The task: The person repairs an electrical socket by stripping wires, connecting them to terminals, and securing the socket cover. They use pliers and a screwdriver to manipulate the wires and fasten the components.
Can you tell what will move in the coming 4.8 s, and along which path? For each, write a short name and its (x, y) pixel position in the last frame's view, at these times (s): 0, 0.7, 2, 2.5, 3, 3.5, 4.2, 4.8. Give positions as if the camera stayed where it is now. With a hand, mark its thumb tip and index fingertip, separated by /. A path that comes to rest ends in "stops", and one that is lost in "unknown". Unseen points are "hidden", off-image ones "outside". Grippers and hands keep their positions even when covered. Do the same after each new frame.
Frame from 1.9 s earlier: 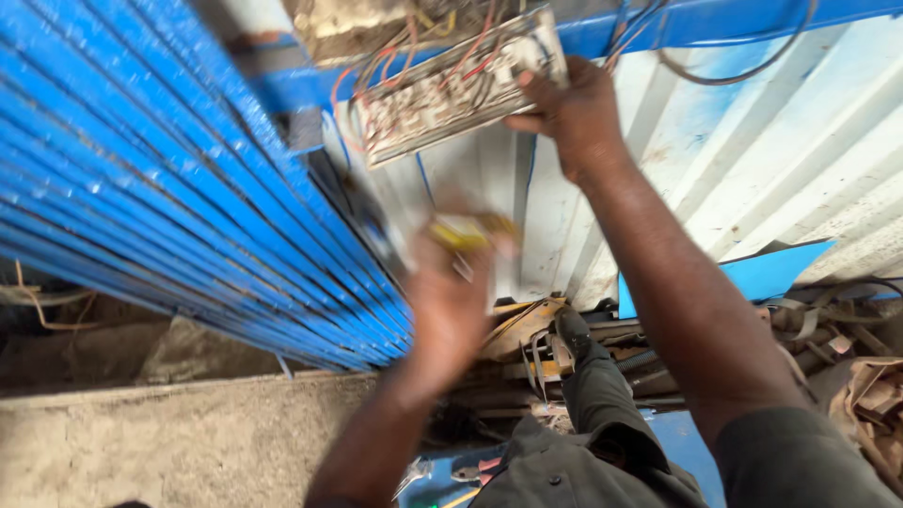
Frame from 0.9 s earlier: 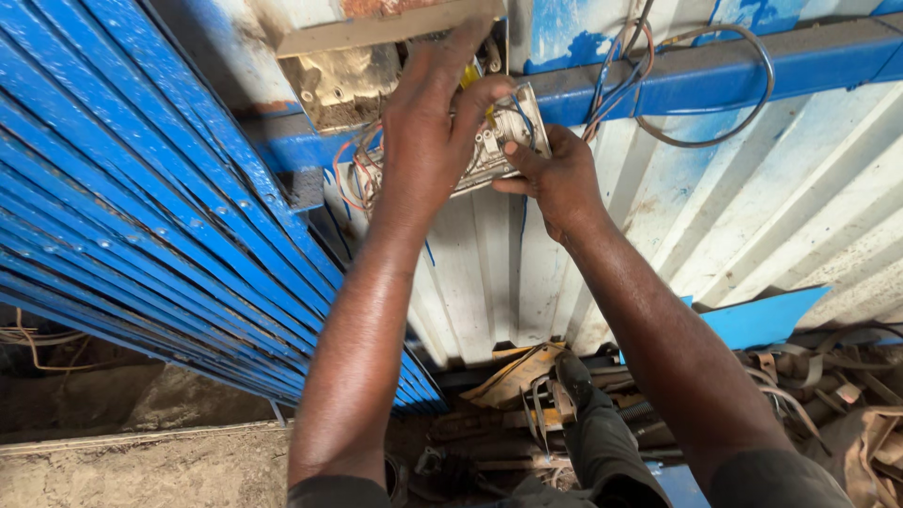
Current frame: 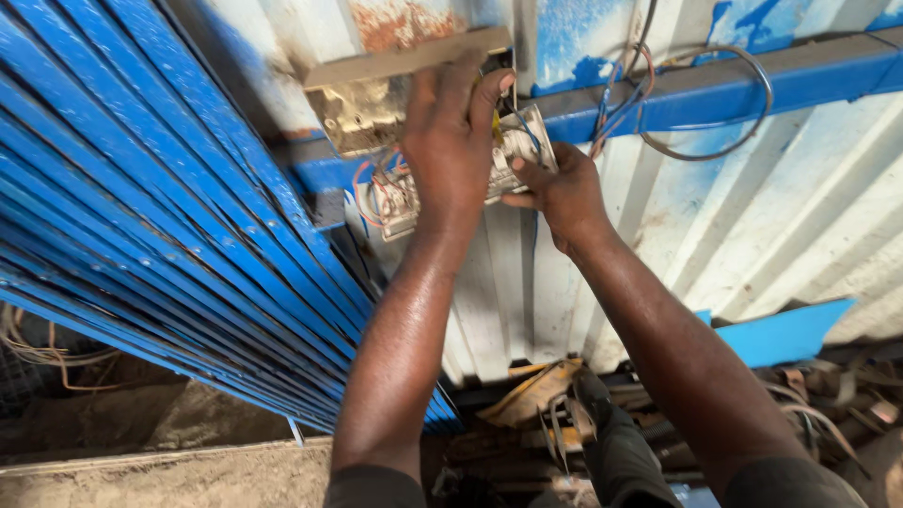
white switch and socket cover plate: (473, 172) (474, 174) (480, 177) (487, 176) (485, 171) (482, 177) (471, 168) (440, 157)
yellow screwdriver: (495, 124) (492, 121) (501, 126) (495, 119) hidden hidden (372, 279) (418, 261)
left hand: (499, 87)/(472, 54) (495, 102)/(474, 54) (502, 100)/(465, 64) (509, 89)/(465, 30) (523, 88)/(500, 37) (510, 83)/(479, 57) (394, 252)/(385, 251) (384, 185)/(341, 184)
right hand: (516, 164)/(519, 155) (523, 162)/(523, 154) (523, 161)/(523, 155) (526, 159)/(525, 153) (526, 158)/(527, 152) (528, 158)/(528, 154) (526, 185)/(556, 121) (508, 140)/(540, 127)

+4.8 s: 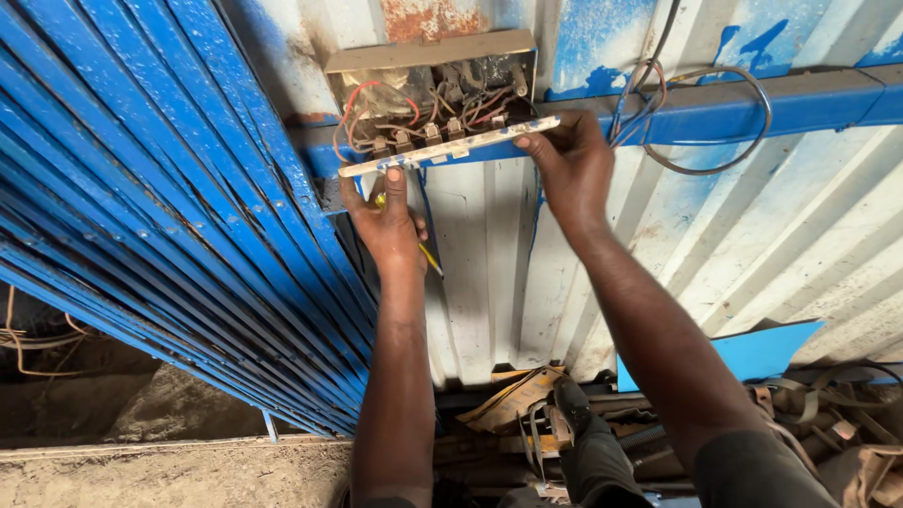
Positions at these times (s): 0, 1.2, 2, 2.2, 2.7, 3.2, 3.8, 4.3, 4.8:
white switch and socket cover plate: (451, 147) (433, 96) (450, 122) (449, 118) (446, 109) (439, 95) (446, 92) stops
yellow screwdriver: (420, 247) hidden hidden (281, 153) (271, 166) (298, 214) (292, 190) (294, 173) (303, 179)
bundle of socket wires: (409, 113) (409, 113) (369, 66) (374, 64) (390, 57) hidden hidden hidden hidden
left hand: (395, 169)/(350, 165) (360, 110)/(322, 94) (356, 103)/(366, 87) (354, 97)/(369, 89) (372, 131)/(387, 62) (387, 143)/(347, 70) (388, 151)/(346, 59) (400, 143)/(357, 50) (398, 143)/(359, 52)
right hand: (519, 135)/(549, 126) (478, 133)/(467, 60) (487, 135)/(471, 95) (485, 135)/(466, 88) (486, 138)/(465, 77) (481, 136)/(466, 59) (476, 138)/(464, 55) (420, 120)/(461, 39) (430, 122)/(460, 51)

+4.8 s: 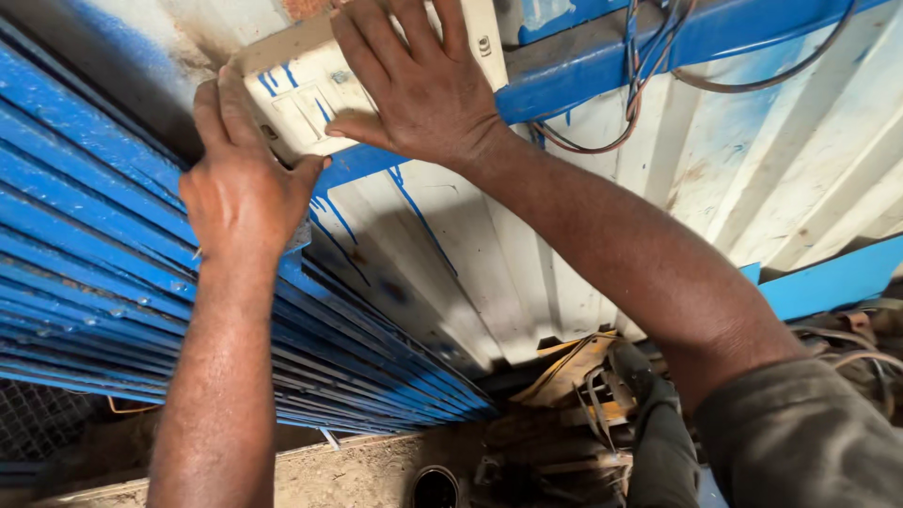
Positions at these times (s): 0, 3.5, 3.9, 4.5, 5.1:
white switch and socket cover plate: (360, 82) (341, 105) (378, 109) (362, 163) (359, 23)
left hand: (323, 167)/(216, 65) (306, 178)/(281, 177) (325, 187)/(243, 138) (324, 188)/(239, 159) (309, 139)/(253, 65)

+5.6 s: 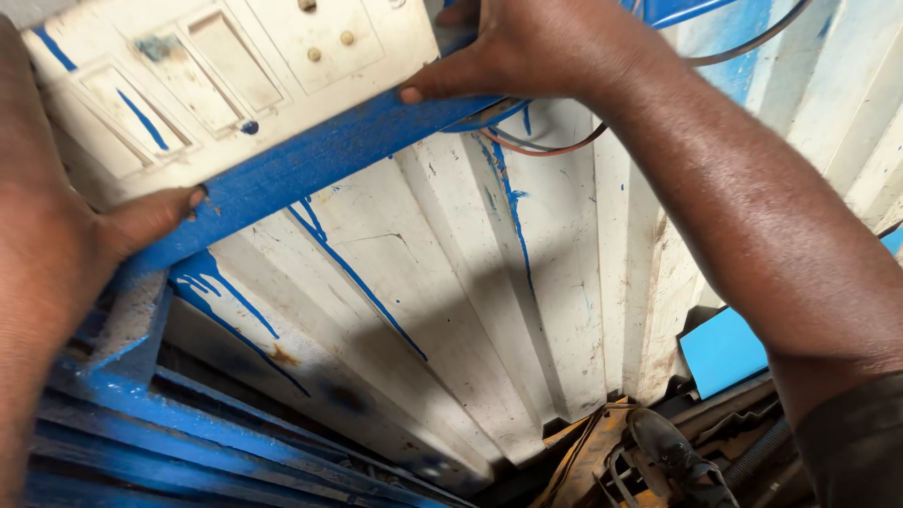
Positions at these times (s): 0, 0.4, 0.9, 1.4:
white switch and socket cover plate: (233, 73) (232, 100) (232, 103) (200, 95)
left hand: (200, 207)/(95, 86) (177, 219)/outside (182, 231)/outside (156, 218)/outside
right hand: (422, 96)/(434, 8) (409, 117)/outside (398, 128)/outside (381, 129)/outside

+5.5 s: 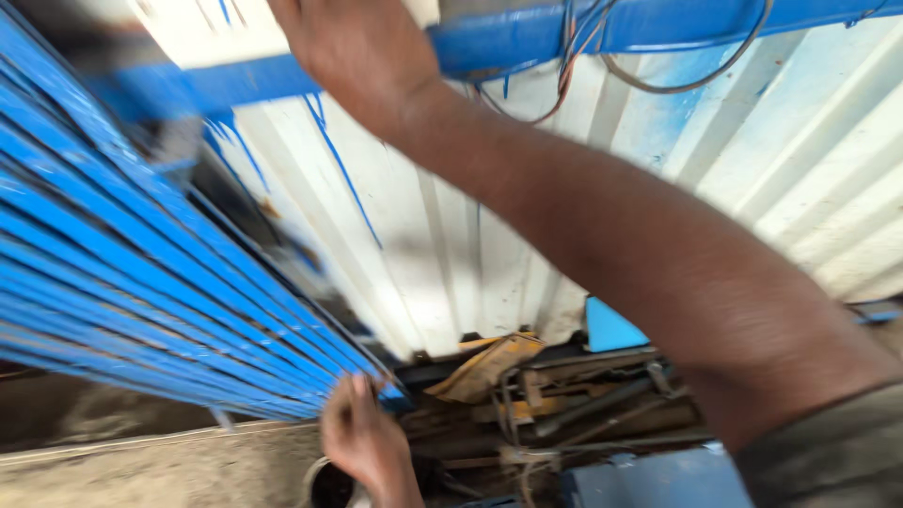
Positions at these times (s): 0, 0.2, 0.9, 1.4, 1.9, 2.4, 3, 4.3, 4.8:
left hand: (357, 386)/(363, 388) (395, 155)/(373, 146) outside outside outside (351, 42)/outside (370, 37)/outside (358, 35)/outside (350, 43)/outside

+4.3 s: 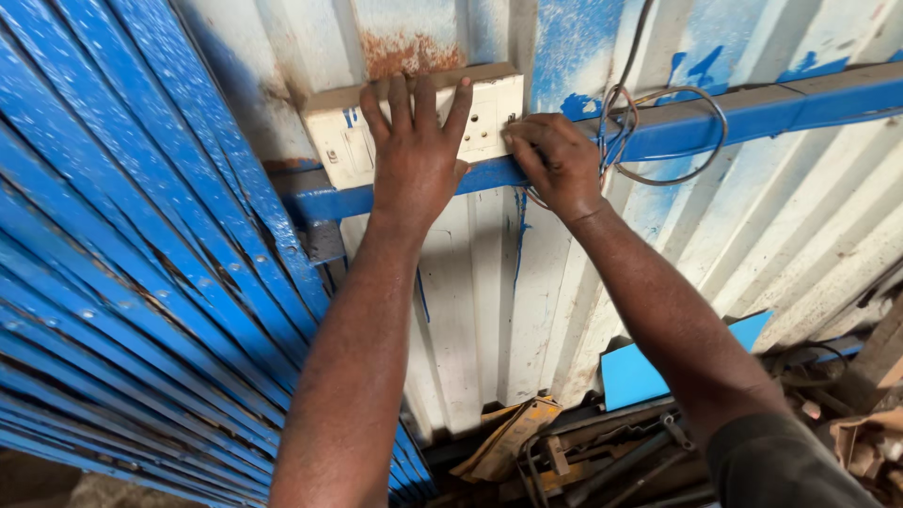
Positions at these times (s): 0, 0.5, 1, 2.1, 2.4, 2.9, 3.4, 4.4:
right hand: (513, 138)/(516, 129) (503, 134)/(510, 128) (488, 140)/(507, 138) (499, 137)/(505, 133) (496, 144)/(516, 136) stops

